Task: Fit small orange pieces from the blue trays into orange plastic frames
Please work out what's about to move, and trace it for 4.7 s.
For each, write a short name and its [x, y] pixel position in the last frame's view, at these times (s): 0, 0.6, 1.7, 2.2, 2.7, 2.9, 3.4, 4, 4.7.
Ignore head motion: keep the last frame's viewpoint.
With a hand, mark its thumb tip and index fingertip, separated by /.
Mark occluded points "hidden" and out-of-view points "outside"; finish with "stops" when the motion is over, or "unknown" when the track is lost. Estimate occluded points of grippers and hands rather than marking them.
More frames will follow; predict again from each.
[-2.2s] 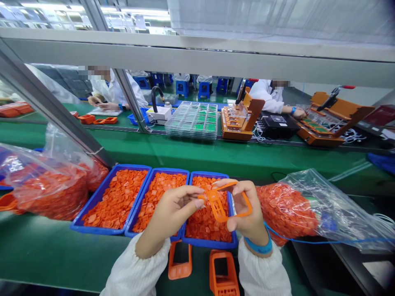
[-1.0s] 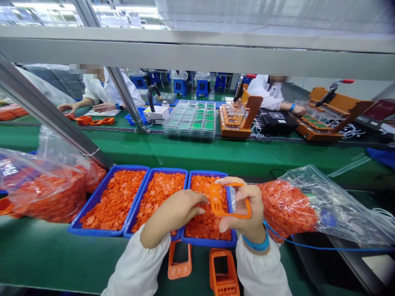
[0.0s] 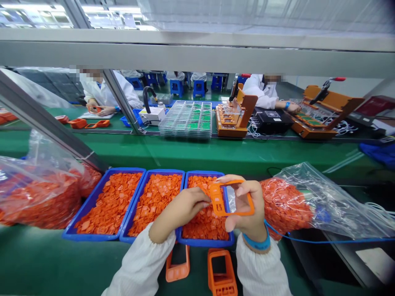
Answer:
orange plastic frame: [232, 198] [215, 200] [205, 222] [169, 289] [175, 271] [175, 284] stops
orange plastic frame: [222, 273] [222, 273] [222, 273] [222, 273] [222, 273] [222, 273] [221, 275] [203, 265] [201, 246]
left hand: [206, 205]/[211, 206] [205, 215]/[211, 218] [212, 233]/[208, 228] outside [182, 278]/[187, 277] outside outside [176, 268]/[178, 263] [127, 203]/[124, 205]
right hand: [227, 234]/[238, 195] [229, 224]/[217, 186] [211, 203]/[193, 201] [216, 212]/[189, 203] [228, 215]/[196, 206] [229, 213]/[197, 204] [229, 215]/[199, 204] outside/[183, 251] [210, 277]/[188, 229]

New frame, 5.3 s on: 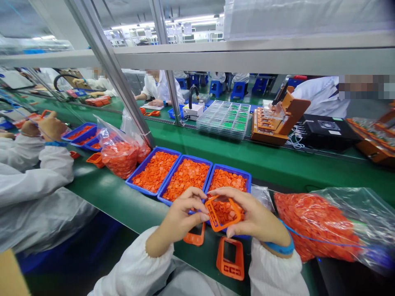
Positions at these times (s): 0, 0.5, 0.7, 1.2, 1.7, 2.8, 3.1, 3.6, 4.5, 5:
orange plastic frame: [223, 212] [228, 224] [229, 227] [225, 236] [228, 234] [228, 209] [228, 213] [221, 219] [229, 189] [233, 190]
left hand: [208, 215]/[207, 216] [221, 218]/[217, 220] [220, 218]/[213, 224] [215, 228]/[209, 228] [188, 189]/[190, 188] [210, 210]/[215, 209] [218, 216]/[220, 223] [218, 220]/[218, 229] [220, 204]/[219, 210] [220, 203]/[222, 207]
right hand: [225, 248]/[211, 195] [231, 261]/[213, 219] [233, 270]/[214, 225] [232, 280]/[209, 228] [233, 274]/[212, 222] [230, 228]/[219, 189] [232, 228]/[216, 189] [223, 237]/[205, 202] [225, 194]/[225, 175] [229, 195]/[229, 175]

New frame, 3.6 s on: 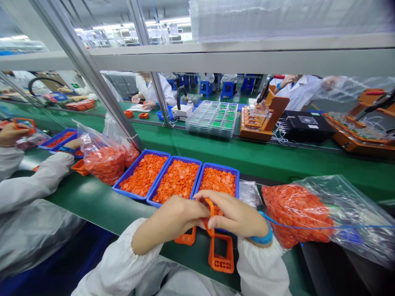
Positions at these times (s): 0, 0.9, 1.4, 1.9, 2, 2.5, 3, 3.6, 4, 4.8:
orange plastic frame: [208, 216] [216, 186] [220, 186] [233, 195] [229, 197] [227, 195] [222, 202] [207, 213] [220, 219] [228, 227]
left hand: [205, 217]/[206, 226] [210, 202]/[210, 208] [210, 201]/[212, 205] [211, 208]/[215, 202] [212, 207]/[215, 203] [218, 201]/[214, 200] [218, 198]/[214, 201] [195, 227]/[202, 231] [191, 239]/[188, 233] [200, 253]/[199, 250]
right hand: [206, 232]/[191, 200] [211, 191]/[210, 173] [214, 191]/[214, 172] [241, 202]/[233, 178] [235, 209]/[228, 181] [225, 222]/[234, 200] [214, 223]/[226, 213] [219, 246]/[207, 203] [249, 263]/[228, 207] [268, 273]/[230, 211]

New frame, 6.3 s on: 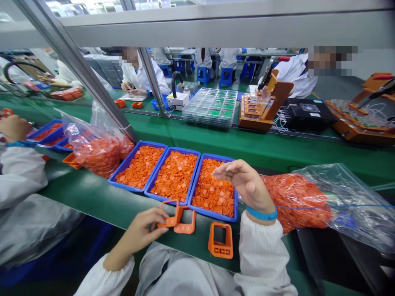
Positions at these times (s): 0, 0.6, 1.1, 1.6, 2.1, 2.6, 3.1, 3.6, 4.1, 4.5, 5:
orange plastic frame: [185, 220] [185, 220] [185, 220] [187, 224] [187, 224] [190, 232] [193, 254] [217, 136] [221, 136] [216, 136] [215, 132]
orange plastic frame: [169, 214] [184, 221] [184, 221] [185, 221] [185, 221] [187, 230] [190, 252] [217, 133] [222, 133] [218, 133] [211, 128]
orange plastic frame: hidden hidden hidden [186, 226] [187, 226] [190, 233] [195, 256] [216, 140] [220, 139] [216, 139] [215, 135]
left hand: [165, 224]/[163, 225] [179, 235]/[179, 237] [180, 238]/[190, 223] [176, 230]/[183, 224] [176, 229]/[181, 230] [177, 235]/[181, 238] [181, 259]/[182, 262] [217, 145]/[216, 139] [227, 142]/[226, 139] [218, 141]/[216, 139] [217, 154]/[220, 148]
right hand: [252, 186]/[228, 170] [254, 186]/[230, 172] [253, 185]/[232, 172] [259, 185]/[237, 170] [260, 185]/[238, 171] [259, 183]/[238, 169] [259, 176]/[238, 166] [272, 166]/[256, 162] [288, 162]/[279, 165] [285, 161]/[276, 164] [282, 160]/[274, 164]

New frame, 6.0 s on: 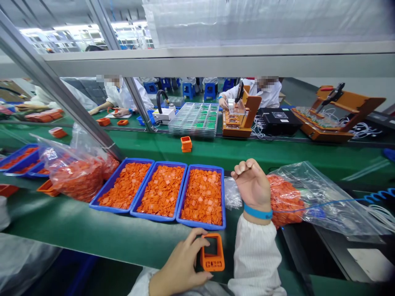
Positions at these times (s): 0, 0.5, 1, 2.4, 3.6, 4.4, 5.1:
orange plastic frame: [212, 252] [195, 227] [202, 201] [209, 187] [204, 190] stops
left hand: [206, 280]/[208, 248] [194, 248]/[180, 233] [134, 176]/[132, 177] [181, 201]/[181, 203] [201, 194]/[200, 191] [174, 192]/[174, 184] [171, 188]/[172, 189]
right hand: [252, 164]/[250, 168] [208, 214]/[194, 187] [197, 205]/[187, 189] [205, 184]/[197, 172] [201, 182]/[191, 177] [201, 182]/[193, 174] [203, 181]/[196, 172]

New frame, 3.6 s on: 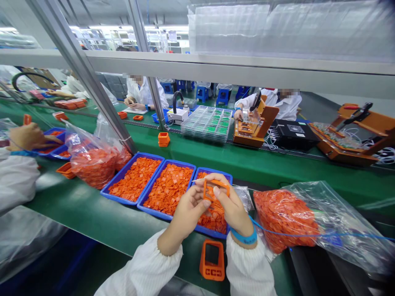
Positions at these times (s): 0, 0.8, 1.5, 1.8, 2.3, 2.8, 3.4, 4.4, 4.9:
orange plastic frame: [216, 196] [217, 196] [218, 194] [219, 192] [214, 195] [206, 196] [206, 195] [223, 189] [224, 189]
small orange button piece: hidden hidden hidden [182, 190] [197, 204] hidden hidden hidden hidden
left hand: [212, 199]/[209, 195] [180, 192]/[181, 183] [178, 187]/[179, 188] [184, 190]/[185, 187] [203, 211]/[202, 204] [207, 206]/[207, 214] [201, 202]/[211, 206] [205, 201]/[209, 200] [203, 204]/[204, 206]
right hand: [214, 186]/[204, 180] [216, 187]/[207, 178] [217, 186]/[210, 176] [219, 184]/[211, 174] [218, 186]/[205, 176] [210, 191]/[194, 182] [207, 188]/[193, 180] [231, 177]/[216, 172] [233, 177]/[217, 172]

